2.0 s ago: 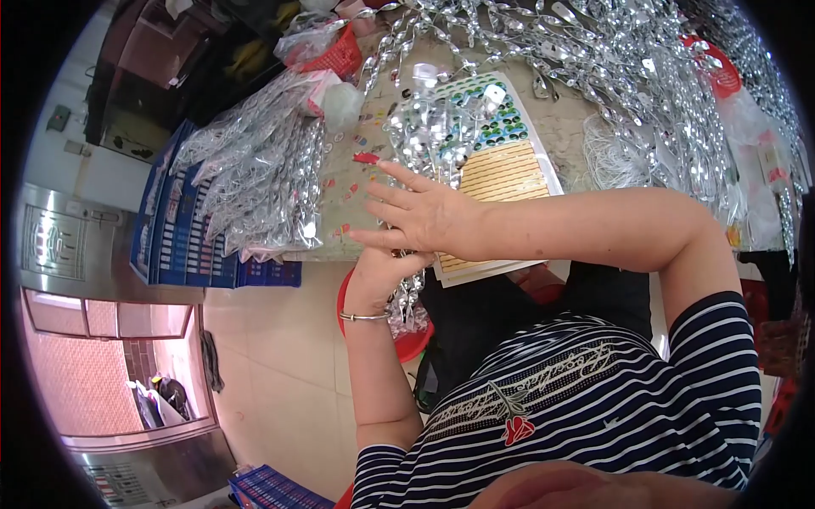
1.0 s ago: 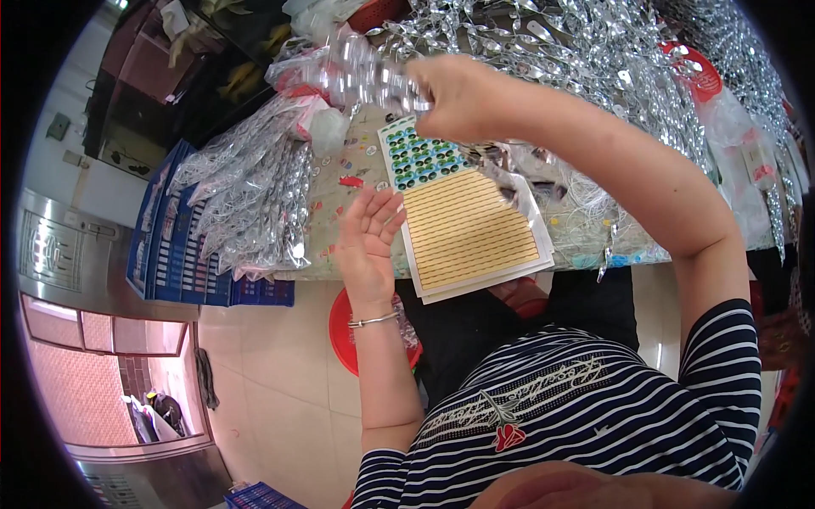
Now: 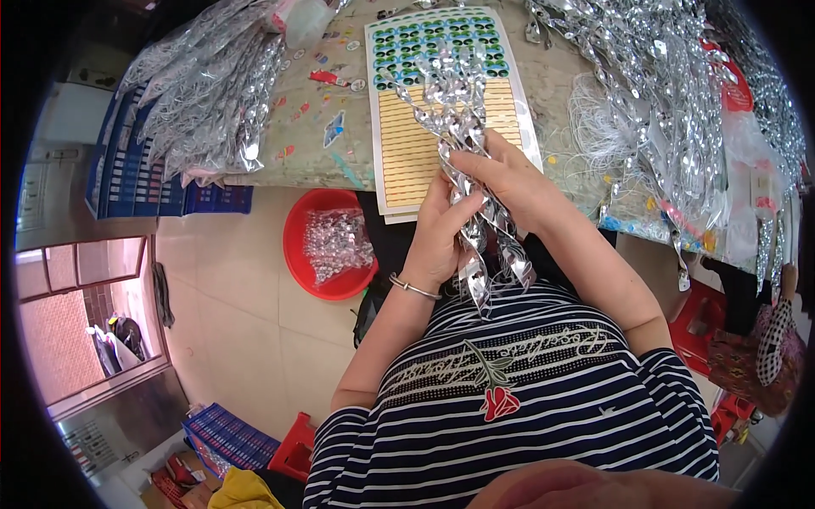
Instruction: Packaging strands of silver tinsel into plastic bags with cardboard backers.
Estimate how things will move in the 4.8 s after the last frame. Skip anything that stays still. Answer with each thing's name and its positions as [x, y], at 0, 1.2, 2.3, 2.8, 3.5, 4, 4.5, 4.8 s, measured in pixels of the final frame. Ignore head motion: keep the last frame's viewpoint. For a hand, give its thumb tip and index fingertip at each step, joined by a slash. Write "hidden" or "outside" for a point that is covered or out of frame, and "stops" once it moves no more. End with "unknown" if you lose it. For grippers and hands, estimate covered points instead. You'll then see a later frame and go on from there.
left hand: [476, 195]/[471, 160] [476, 189]/[458, 171] [473, 197]/[454, 178] [470, 196]/[454, 185] [464, 198]/[448, 185] [479, 208]/[459, 177] stops
right hand: [452, 157]/[446, 149] [481, 150]/[463, 146] [488, 154]/[474, 151] [486, 156]/[474, 152] [485, 162]/[465, 153] [465, 166]/[460, 151] stops

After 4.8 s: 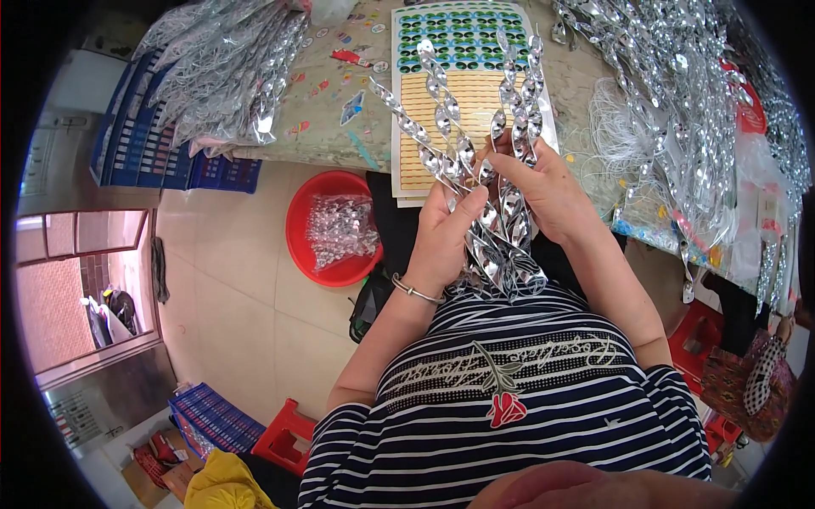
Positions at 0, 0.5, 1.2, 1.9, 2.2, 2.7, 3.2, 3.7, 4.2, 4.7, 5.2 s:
bunch of silver spiral strands: [484, 168] [458, 100] [444, 80] [462, 86] [459, 93] stops
single silver spiral strand: hidden hidden hidden hidden outside [397, 66] [445, 147] [472, 205] [517, 252] [436, 221] [482, 227]
thin white string: hidden hidden hidden hidden hidden hidden [594, 167] [568, 206] [548, 262] [530, 236] [515, 242]
left hand: [478, 190]/[477, 170] [462, 89]/[464, 81] [450, 87]/[428, 91] [438, 104]/[427, 88] [408, 119]/[407, 104] [395, 60]/[344, 20] [443, 149]/[454, 126] [479, 211]/[485, 195] [534, 267]/[539, 248] [473, 233]/[477, 225] [508, 236]/[507, 236]
right hand: [491, 157]/[485, 141] [457, 70]/[462, 67] [450, 66]/[465, 57] [521, 8]/outside outside [471, 179]/[471, 189] [595, 181]/[592, 172] [571, 215]/[579, 208] [555, 267]/[559, 266] [576, 246]/[577, 249] [527, 263]/[517, 230]

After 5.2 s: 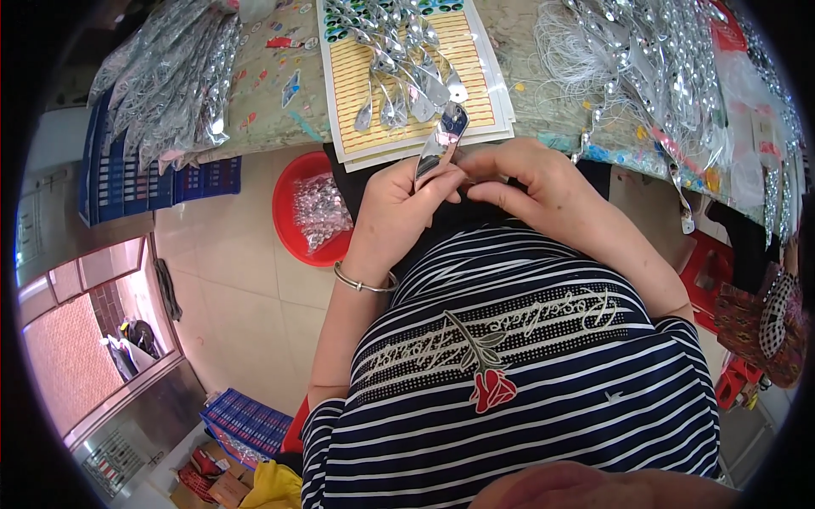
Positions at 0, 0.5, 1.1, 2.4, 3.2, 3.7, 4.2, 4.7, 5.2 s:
single silver spiral strand: [427, 172] [422, 167] [413, 147] [406, 159] [412, 162] [436, 176] [442, 178] [408, 181] [376, 184]
thin white string: [463, 182] [461, 173] [473, 126] [455, 140] [456, 138] [450, 132] [463, 138] [469, 161] [444, 159]
left hand: [455, 176]/[457, 177] [450, 172]/[453, 174] [422, 153]/[420, 122] [419, 165]/[410, 126] [424, 171]/[414, 132] [448, 189]/[436, 128] [449, 195]/[455, 143] [454, 169]/[453, 142] [364, 178]/[371, 171]
right hand: [479, 202]/[462, 167] [474, 178]/[472, 176] [479, 123]/[473, 121] [464, 140]/[466, 145] [464, 143]/[464, 141] [457, 145]/[458, 140] [466, 123]/[457, 124] [446, 141]/[440, 145] [534, 141]/[533, 138]

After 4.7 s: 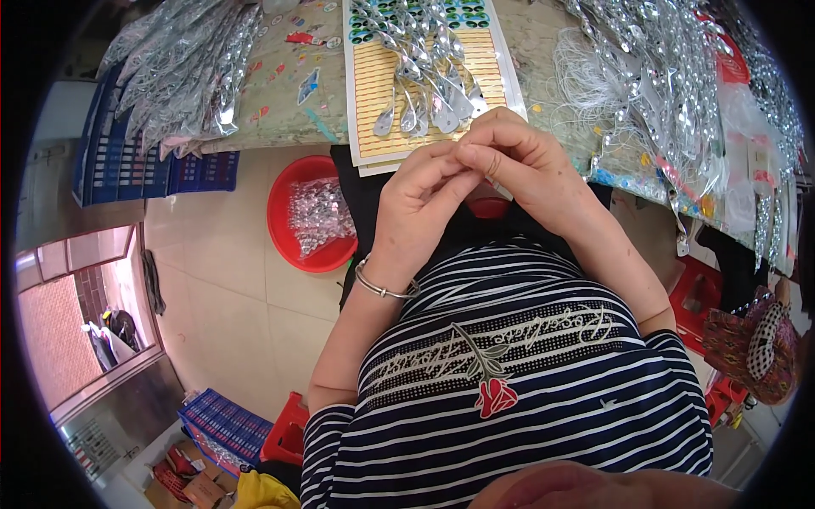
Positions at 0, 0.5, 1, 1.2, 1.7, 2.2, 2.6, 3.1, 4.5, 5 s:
single silver spiral strand: [426, 190] [393, 191] [375, 224] [366, 239] [344, 281] [359, 231] [362, 233] [360, 237] [370, 235] [368, 230]
thin white string: [490, 176] [464, 172] [471, 164] [476, 153] [484, 146] [490, 161] [486, 172] [486, 157] [499, 169] [499, 163]
left hand: [474, 183]/[474, 156] [381, 184]/[389, 178] [454, 161]/[462, 147] [448, 158]/[459, 145] [457, 169]/[468, 161] [474, 179]/[484, 171] [485, 191]/[492, 191] [476, 169]/[482, 160] [482, 183]/[485, 172] [473, 180]/[476, 174]
right hand: [471, 154]/[462, 158] [550, 162]/[549, 159] [488, 148]/[483, 142] [494, 139]/[492, 134] [506, 133]/[503, 130] [503, 135]/[493, 136] [485, 157]/[476, 154] [493, 148]/[484, 149] [514, 161]/[516, 163] [543, 142]/[527, 162]

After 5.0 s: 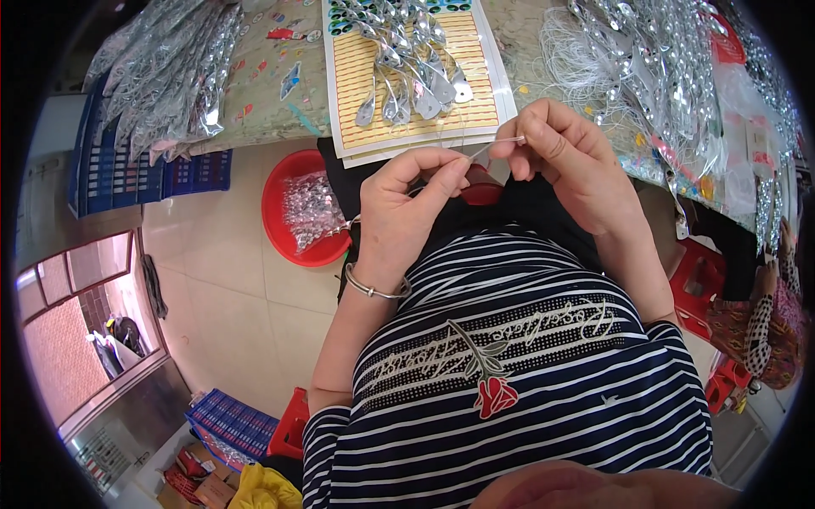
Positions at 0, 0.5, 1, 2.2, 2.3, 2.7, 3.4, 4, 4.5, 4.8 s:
thin white string: [484, 148] [452, 144] [464, 151] [460, 151] [460, 151] [459, 152] [458, 156] [458, 150] [497, 159] [499, 167]
left hand: [458, 166]/[461, 160] [451, 157]/[457, 150] [456, 163]/[461, 163] [457, 167]/[458, 159] [457, 167]/[458, 159] [448, 162]/[454, 155] [455, 168]/[458, 162] [458, 167]/[460, 155] [461, 193]/[468, 190] [471, 198]/[478, 193]
right hand: [528, 124]/[512, 145] [470, 176]/[467, 166] [476, 146]/[478, 147] [474, 157]/[477, 146] [472, 157]/[478, 146] [476, 152]/[468, 150] [470, 155]/[467, 156] [471, 146]/[461, 154] [572, 72]/[564, 80] [533, 107]/[528, 120]

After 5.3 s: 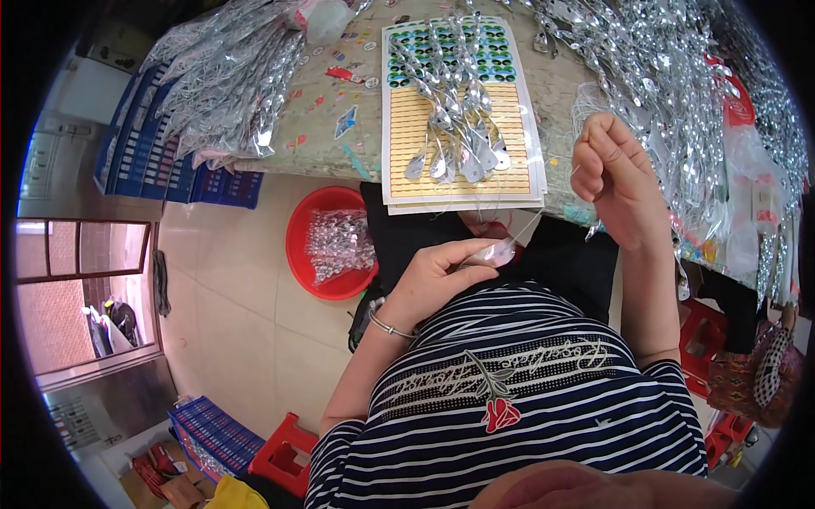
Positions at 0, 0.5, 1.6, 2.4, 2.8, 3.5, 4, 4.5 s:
bunch of silver spiral strands: [455, 102] [455, 102] [455, 102] [455, 101] [453, 102] [447, 99] [435, 95] [433, 97]
single silver spiral strand: [439, 271] [377, 156] [431, 118] [512, 105] [498, 102] [487, 99] [486, 107] [504, 106]
thin white string: [541, 211] [479, 213] [579, 225] [529, 205] hidden hidden hidden hidden
left hand: [489, 269]/[496, 251] [396, 191]/[402, 186] [410, 134]/[415, 118] [443, 118]/[408, 104] [457, 108]/[421, 99] [452, 113]/[433, 100] [443, 115]/[424, 102] [446, 121]/[424, 106]
right hand: [597, 126]/[587, 137] [559, 101]/[540, 94] [523, 165]/[525, 170] [521, 144]/[523, 131] [479, 106]/[503, 88] [472, 113]/[489, 103] [481, 106]/[488, 106] [497, 103]/[491, 102]

